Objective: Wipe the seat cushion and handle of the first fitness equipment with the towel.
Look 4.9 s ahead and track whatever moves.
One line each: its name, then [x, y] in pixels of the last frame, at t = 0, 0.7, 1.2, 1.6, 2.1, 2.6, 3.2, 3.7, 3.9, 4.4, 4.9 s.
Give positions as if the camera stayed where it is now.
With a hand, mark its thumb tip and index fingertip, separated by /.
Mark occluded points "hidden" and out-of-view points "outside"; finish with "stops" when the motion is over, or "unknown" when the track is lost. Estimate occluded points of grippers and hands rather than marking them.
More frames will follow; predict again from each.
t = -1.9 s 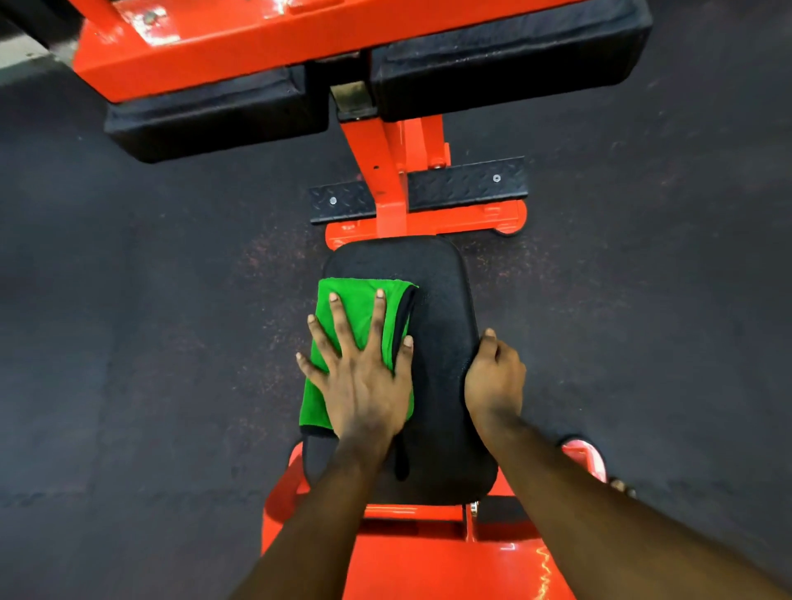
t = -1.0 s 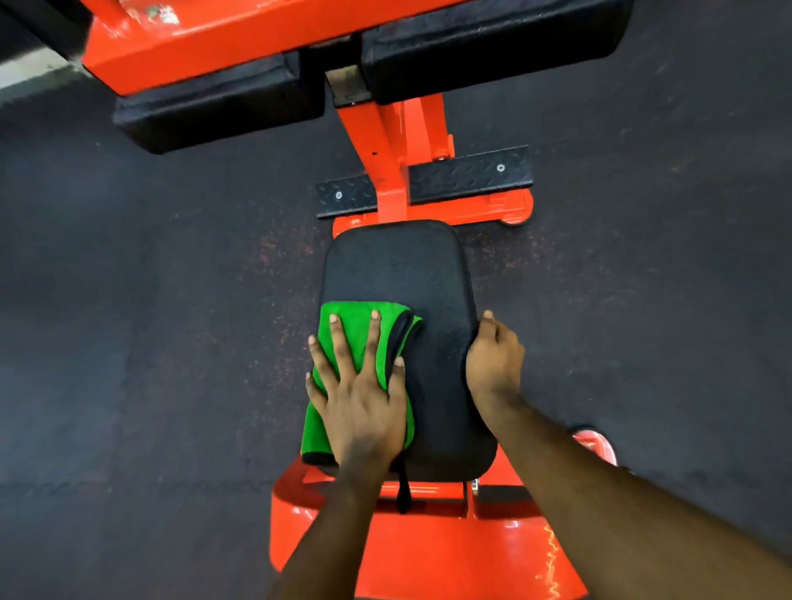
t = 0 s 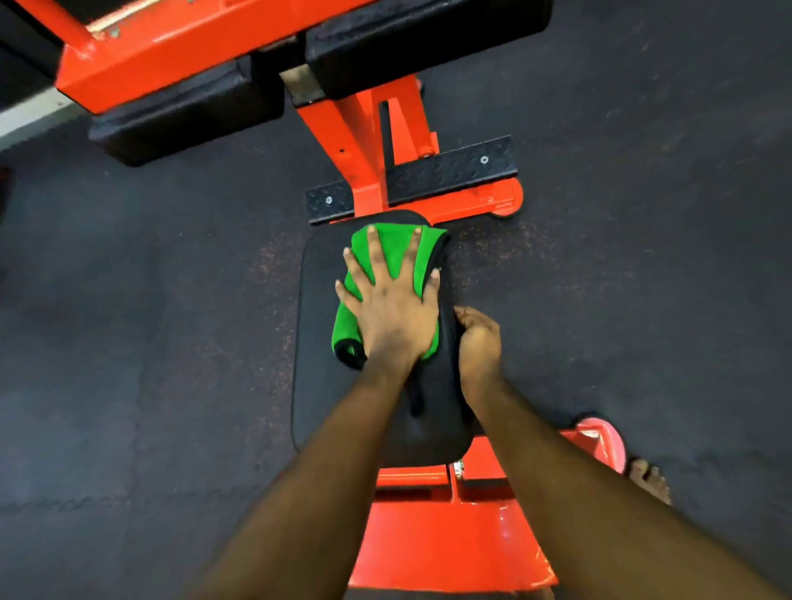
green towel with black trim: [390, 288] [399, 296] [412, 264] [414, 225] [425, 255] [422, 274] [365, 226] [384, 230] [355, 233] [325, 248] [297, 297]
left hand: [432, 275]/[411, 235] [441, 280]/[427, 244] [453, 281]/[456, 264] [456, 223]/[438, 216] [457, 273]/[457, 261] [450, 304]/[455, 289] [396, 226]/[394, 202] [412, 220]/[413, 201] [378, 226]/[376, 202] [360, 227]/[353, 208] [302, 290]/[292, 275]
right hand: [453, 328]/[437, 317] [480, 303]/[446, 307] [474, 329]/[469, 347] [474, 322]/[464, 343] [474, 321]/[467, 341] [472, 320]/[467, 340] [472, 321]/[462, 342] [469, 317]/[460, 338] stops

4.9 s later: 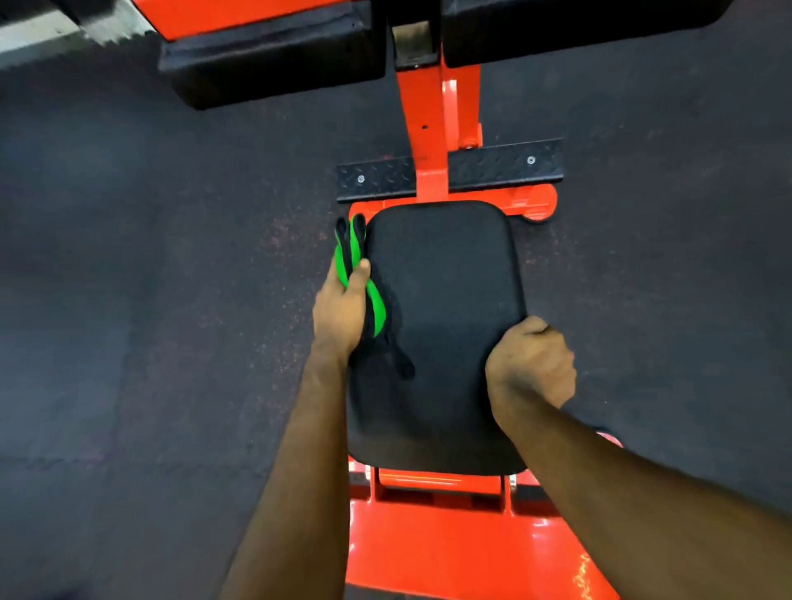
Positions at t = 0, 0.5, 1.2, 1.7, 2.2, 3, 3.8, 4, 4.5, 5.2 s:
green towel with black trim: [359, 278] [356, 306] [357, 383] [353, 337] [410, 456] [345, 433] [496, 409] [493, 407] [503, 374] [539, 437]
left hand: [364, 271]/[350, 254] [362, 268]/[350, 262] [368, 349]/[339, 342] [346, 293]/[332, 303] [422, 438]/[387, 471] [336, 419]/[314, 419] [389, 404]/[392, 390] [336, 365]/[341, 371] [336, 343]/[330, 359] [339, 342]/[336, 359]
right hand: [550, 322]/[528, 341] [542, 325]/[531, 343] [552, 322]/[533, 340] [547, 307]/[533, 319] [503, 221]/[510, 230] [504, 223]/[508, 230] [529, 315]/[526, 281] [430, 403]/[451, 334] [508, 340]/[543, 306] [554, 388]/[536, 380]

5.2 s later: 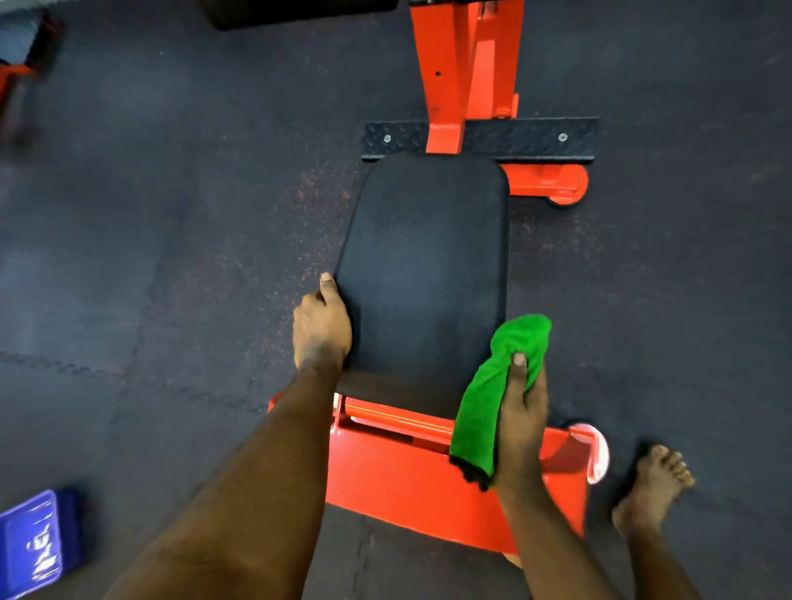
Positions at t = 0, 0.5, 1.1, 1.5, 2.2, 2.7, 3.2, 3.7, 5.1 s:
green towel with black trim: [499, 393] [504, 305] [492, 277] [479, 266] [474, 199] [490, 301] [691, 371] hidden outside
left hand: [322, 274]/[322, 295] [322, 274]/[320, 295] [322, 276]/[325, 302] [323, 274]/[327, 299] [322, 277]/[331, 302] [321, 275]/[322, 290] [339, 261]/[377, 301] unknown
right hand: [516, 343]/[507, 341] [507, 254]/[523, 257] [506, 214]/[518, 235] [469, 233]/[522, 204] [448, 157]/[463, 150] [440, 287]/[440, 260] [636, 230]/[600, 222] unknown

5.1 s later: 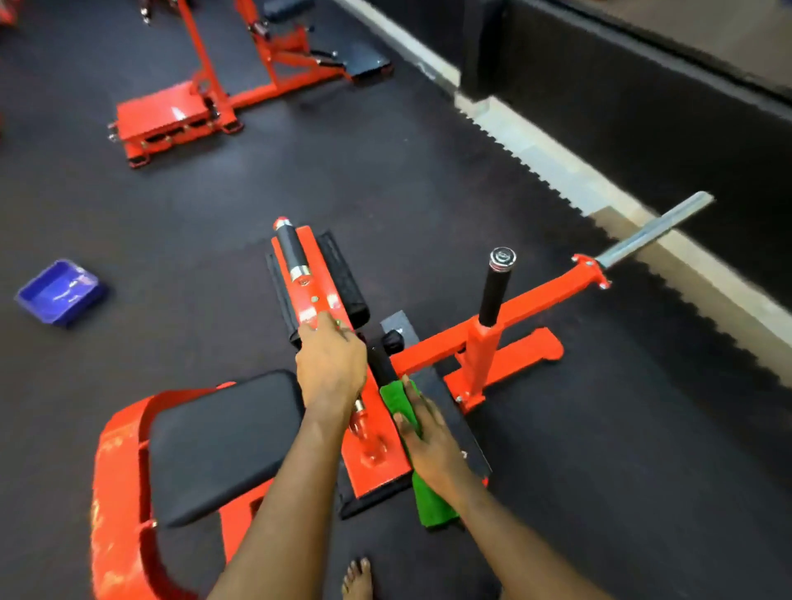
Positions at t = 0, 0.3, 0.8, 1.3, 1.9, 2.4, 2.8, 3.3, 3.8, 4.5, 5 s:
green towel with black trim: [418, 454] [406, 423] [416, 437] [395, 384] [429, 464] [411, 406] [415, 414] [409, 401] [403, 391] [427, 475] [451, 527]
left hand: [338, 327]/[335, 330] [332, 325]/[339, 337] [332, 324]/[337, 337] [331, 322]/[338, 335] [333, 326]/[340, 337] [336, 326]/[341, 335] [333, 326]/[338, 336] [332, 326]/[336, 335] [332, 326]/[335, 334] [331, 326]/[334, 329] [292, 407]/[304, 381]
right hand: [398, 417]/[405, 383] [384, 380]/[394, 348] [399, 401]/[406, 370] [377, 343]/[381, 326] [422, 418]/[416, 409] [403, 374]/[402, 369] [403, 370]/[400, 367] [404, 370]/[402, 365] [394, 346]/[392, 348] [429, 433]/[431, 426] [444, 466]/[435, 458]

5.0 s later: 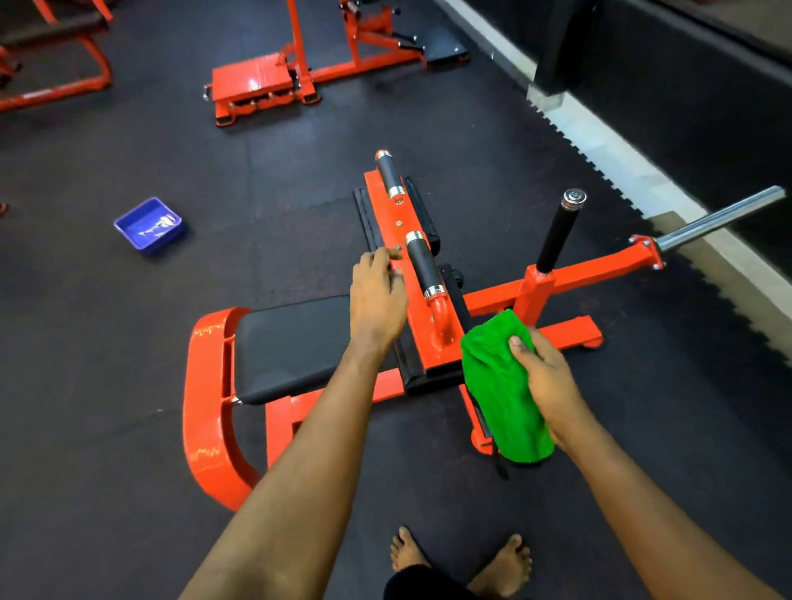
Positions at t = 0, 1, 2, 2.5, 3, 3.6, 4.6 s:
green towel with black trim: [506, 387] [314, 384] [386, 331] [391, 330] [398, 348] [377, 291] [375, 292]
orange knee-pad bar with black pads and handles: [411, 266] [411, 266] [405, 257] [403, 261] [402, 260] [400, 254] [397, 253]
left hand: [394, 277]/[402, 263] [309, 367]/[306, 371] [396, 318]/[370, 293] [386, 325]/[376, 320] [392, 324]/[382, 327] [385, 274]/[367, 274] [385, 272]/[370, 285]
right hand: [507, 339]/[498, 337] [455, 302]/[454, 294] [409, 245]/[422, 262] stops

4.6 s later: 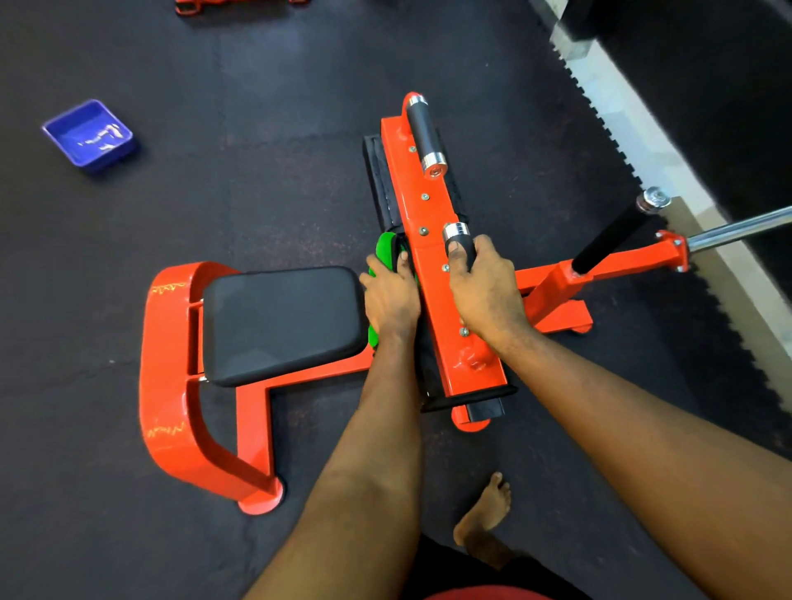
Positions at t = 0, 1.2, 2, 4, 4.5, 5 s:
green towel with black trim: [385, 278] [486, 464] [429, 420] [405, 377] [393, 359] [383, 344]
orange knee-pad bar with black pads and handles: [437, 251] [451, 272] [437, 268] [432, 273] stops
left hand: [401, 257]/[379, 268] [476, 375]/[474, 402] [504, 322]/[482, 303] [490, 349]/[470, 297] stops
right hand: [452, 243]/[462, 260] [495, 431]/[498, 407] [420, 427]/[460, 419] [407, 404]/[418, 387] unknown

